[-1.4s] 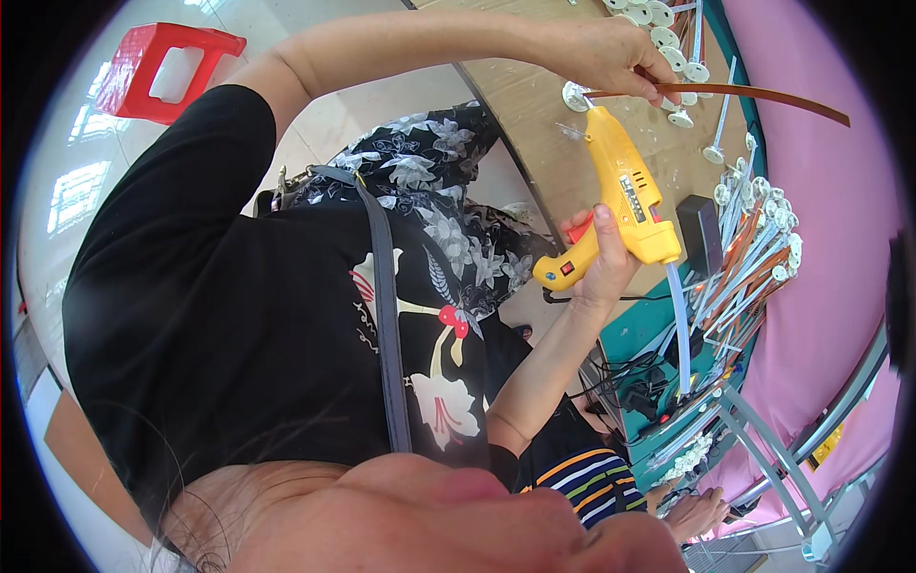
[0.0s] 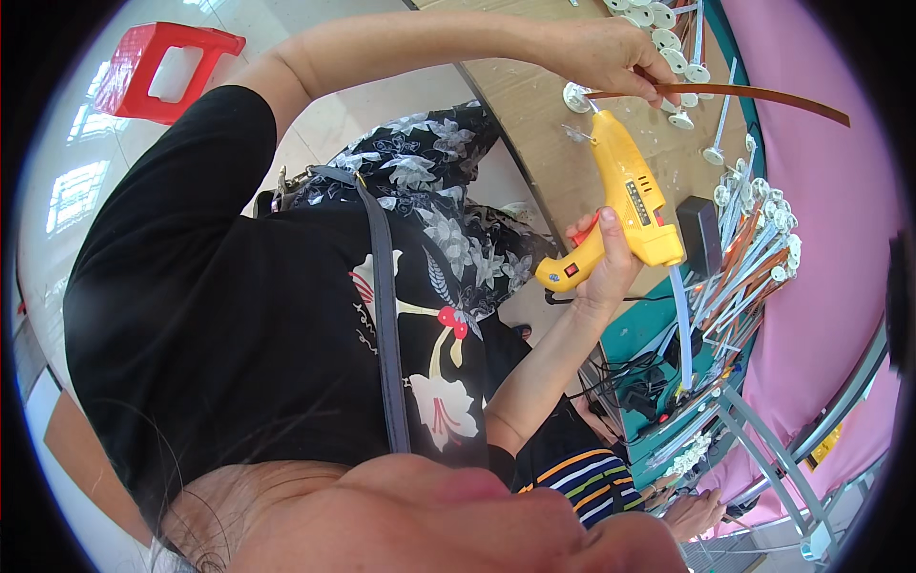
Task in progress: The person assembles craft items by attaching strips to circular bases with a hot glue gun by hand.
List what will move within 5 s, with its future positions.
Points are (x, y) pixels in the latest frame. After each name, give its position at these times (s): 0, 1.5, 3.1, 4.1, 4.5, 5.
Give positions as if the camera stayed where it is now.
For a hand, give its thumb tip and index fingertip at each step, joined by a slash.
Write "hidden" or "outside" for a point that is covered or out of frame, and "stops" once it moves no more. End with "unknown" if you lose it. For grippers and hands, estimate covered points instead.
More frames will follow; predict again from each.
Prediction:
yellow hot glue gun: (630, 203) (637, 223) (639, 241) stops
left hand: (657, 103)/(673, 101) (564, 97)/(591, 88) unknown
right hand: (607, 209)/(614, 202) (629, 235)/(608, 222) (642, 267)/(616, 253) (640, 267)/(615, 255) (641, 267)/(616, 255) (637, 268)/(614, 245)

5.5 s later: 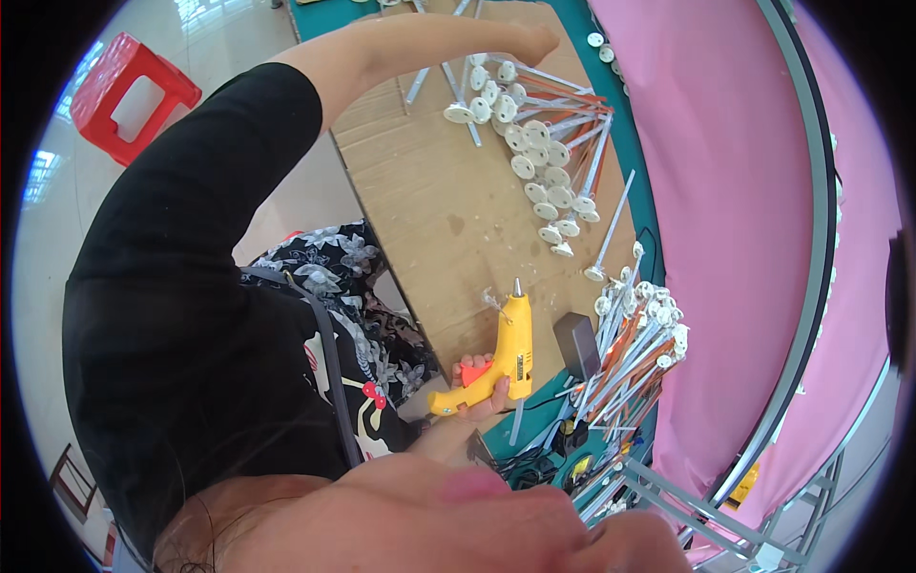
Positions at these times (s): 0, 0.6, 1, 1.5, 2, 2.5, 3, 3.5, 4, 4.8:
yellow hot glue gun: (511, 351) (516, 350) (516, 346) (505, 350) (501, 330) (502, 326) (504, 323) (502, 321) (507, 326) (522, 324)
orange and gray strip on round white base: hidden (542, 38) (609, 119) (597, 217) (597, 228) (593, 218) (593, 214) (590, 212) (593, 219) (589, 212)
left hand: (538, 63)/(547, 60) (518, 40)/(520, 35) (542, 144)/(541, 142) (517, 231)/(532, 222) (517, 235)/(521, 228) (519, 237)/(519, 231) (519, 236)/(520, 230) (518, 235)/(517, 228) (518, 238)/(519, 232) (512, 237)/(512, 229)
right hand: (509, 382)/(489, 358) (511, 381)/(492, 355) (509, 376)/(491, 351) (487, 367)/(485, 351) (482, 344)/(485, 329) (481, 336)/(491, 325) (481, 335)/(489, 329) (478, 335)/(488, 327) (484, 335)/(487, 333) (634, 401)/(644, 396)

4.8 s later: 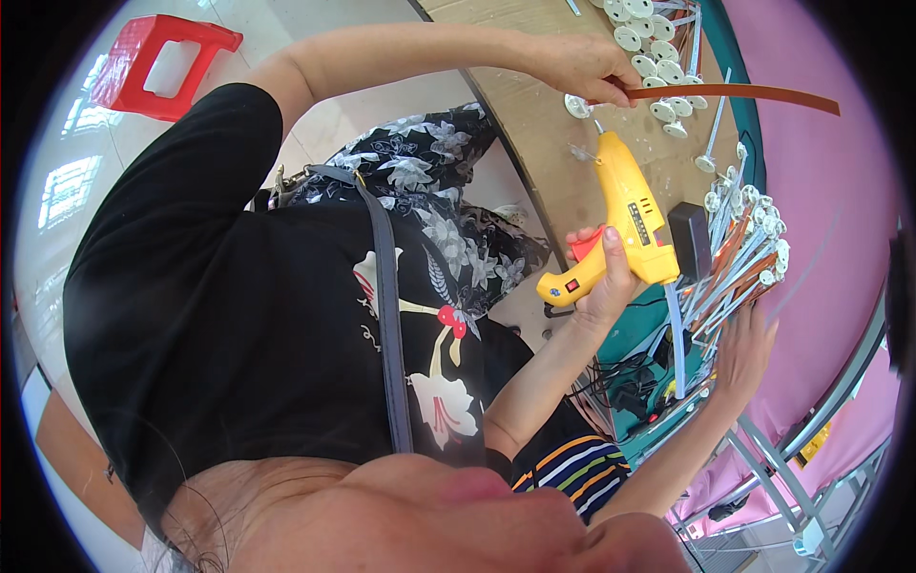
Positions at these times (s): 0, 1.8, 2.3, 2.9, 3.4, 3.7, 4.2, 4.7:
yellow hot glue gun: (633, 215) (624, 184) stops
left hand: (628, 108)/(625, 102) (619, 89)/(629, 86) stops
right hand: (744, 315)/(754, 311) (601, 196)/(608, 190) stops

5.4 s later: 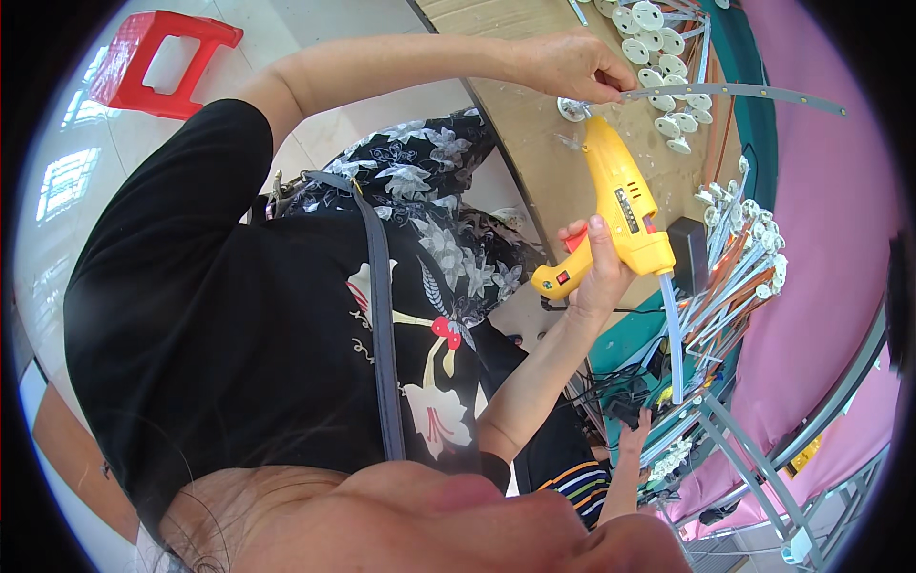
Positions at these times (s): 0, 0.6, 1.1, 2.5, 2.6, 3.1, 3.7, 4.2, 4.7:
yellow hot glue gun: (621, 201) (626, 220) (636, 253) (633, 253) (633, 249) (635, 247) (632, 247) (637, 251) (638, 252)
orange and gray strip on round white base: (706, 89) (715, 102) (624, 57) (706, 121) (706, 143) (706, 93) (702, 103) hidden hidden
left hand: (615, 98)/(627, 94) (620, 108)/(630, 102) (580, 81)/(589, 74) (575, 111)/(585, 98) (581, 118)/(588, 105) (569, 130)/(595, 107) (562, 125)/(594, 102) outside unknown
right hand: (596, 214)/(611, 204) (599, 235)/(605, 224) (625, 270)/(608, 253) (625, 279)/(604, 253) (625, 279)/(607, 254) (627, 276)/(609, 252) (629, 277)/(608, 251) (635, 280)/(614, 258) (636, 280)/(614, 263)

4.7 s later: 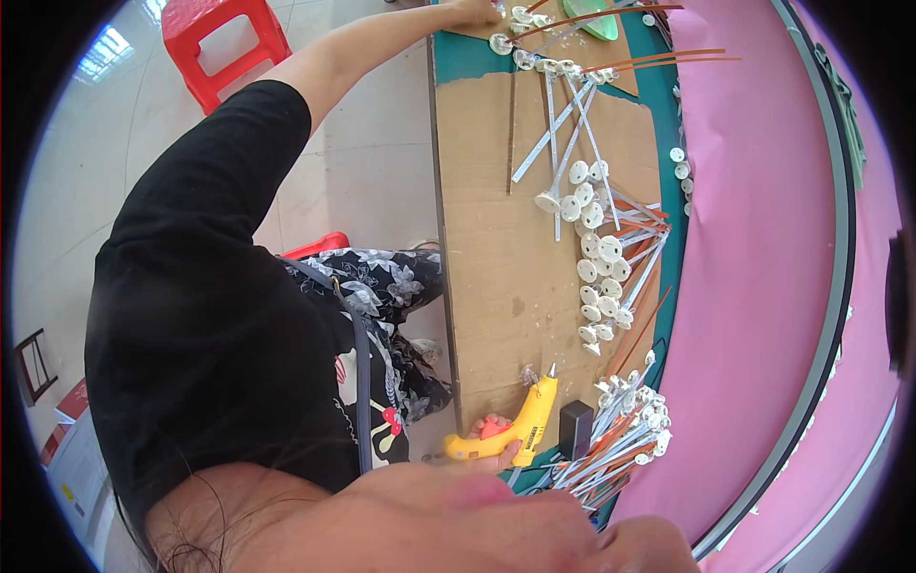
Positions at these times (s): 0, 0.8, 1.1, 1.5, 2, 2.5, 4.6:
left hand: (492, 7)/outside (477, 12)/outside (473, 67)/(491, 52) (601, 180)/(621, 182) (599, 177)/(607, 183) (587, 168)/(587, 166) unknown
right hand: (525, 442)/(510, 425) (513, 453)/(503, 432) (518, 444)/(509, 423) (518, 443)/(507, 421) (518, 446)/(509, 424) (519, 444)/(508, 420) (512, 467)/(501, 431)

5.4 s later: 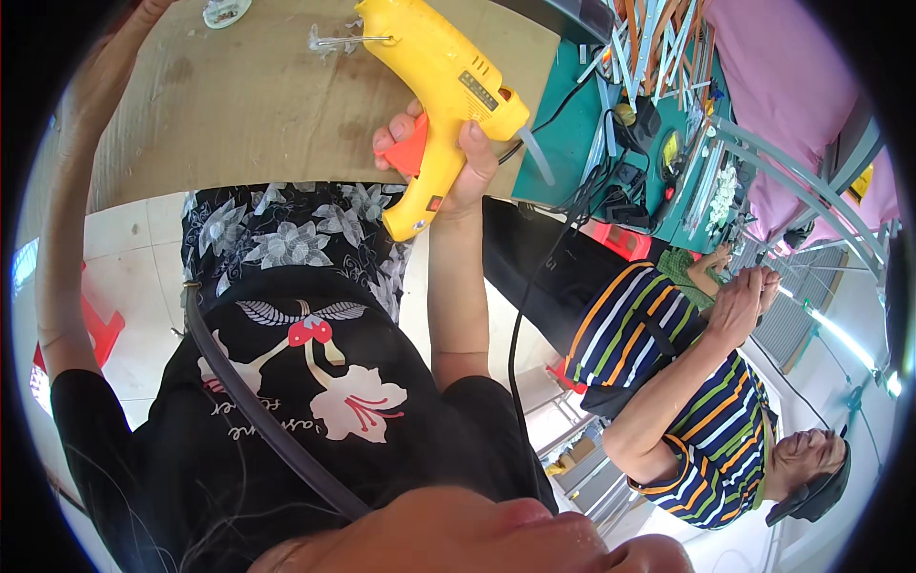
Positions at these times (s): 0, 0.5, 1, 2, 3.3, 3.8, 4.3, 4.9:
yellow hot glue gun: (447, 83) (438, 71) (403, 78) (372, 64) (366, 54) (375, 53) (366, 56) (390, 64)
right hand: (487, 127)/(411, 107) (458, 107)/(394, 92) (404, 127)/(384, 105) (353, 107)/(364, 84) (349, 97)/(362, 87) (357, 100)/(372, 83) (354, 95)/(366, 92) (382, 107)/(377, 97)

